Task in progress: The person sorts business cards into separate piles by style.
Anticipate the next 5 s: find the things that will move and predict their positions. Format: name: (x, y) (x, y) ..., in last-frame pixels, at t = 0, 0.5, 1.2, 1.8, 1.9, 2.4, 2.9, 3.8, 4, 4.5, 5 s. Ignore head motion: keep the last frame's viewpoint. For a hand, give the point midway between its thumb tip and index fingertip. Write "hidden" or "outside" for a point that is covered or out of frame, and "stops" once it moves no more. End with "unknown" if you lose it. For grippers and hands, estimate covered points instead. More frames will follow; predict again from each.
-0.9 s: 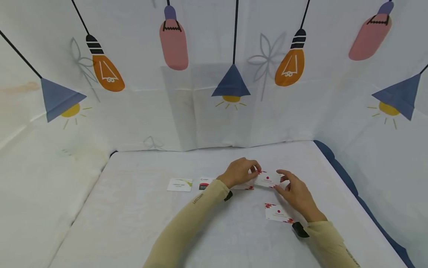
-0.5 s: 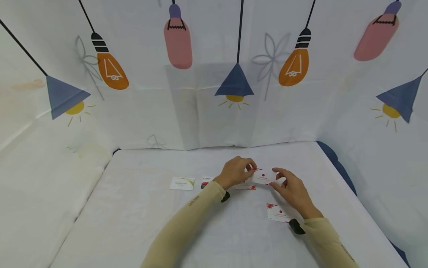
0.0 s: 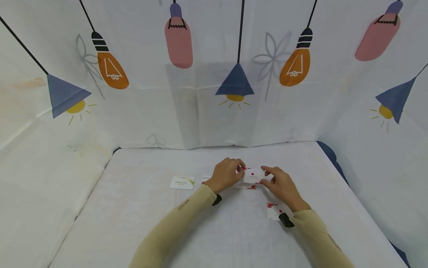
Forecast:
white business card with red corners: (252, 176) (243, 177) (244, 180) stops
left hand: (245, 171) (236, 173) (237, 176) (236, 178) (236, 178) (237, 176) (240, 178) (257, 201) (260, 204) (265, 207) (270, 212)
right hand: (264, 176) (253, 177) (255, 181) (254, 183) (255, 184) (254, 183) (260, 182) (280, 201) (284, 206) (289, 214) (290, 217)

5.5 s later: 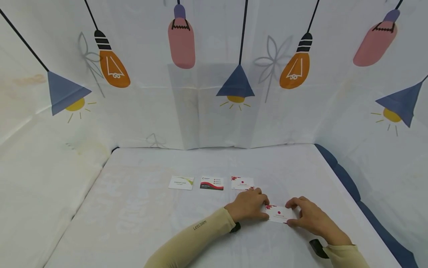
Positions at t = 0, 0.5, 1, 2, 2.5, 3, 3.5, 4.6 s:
white business card with red corners: (279, 214) (279, 213) (279, 213) (272, 207) (266, 197) (254, 185) (246, 179) (243, 183)
left hand: (270, 215) (270, 213) (271, 210) (265, 202) (257, 191) (246, 180) (238, 174) (233, 178)
right hand: (289, 219) (289, 218) (289, 216) (284, 208) (280, 195) (270, 184) (259, 176) (254, 181)

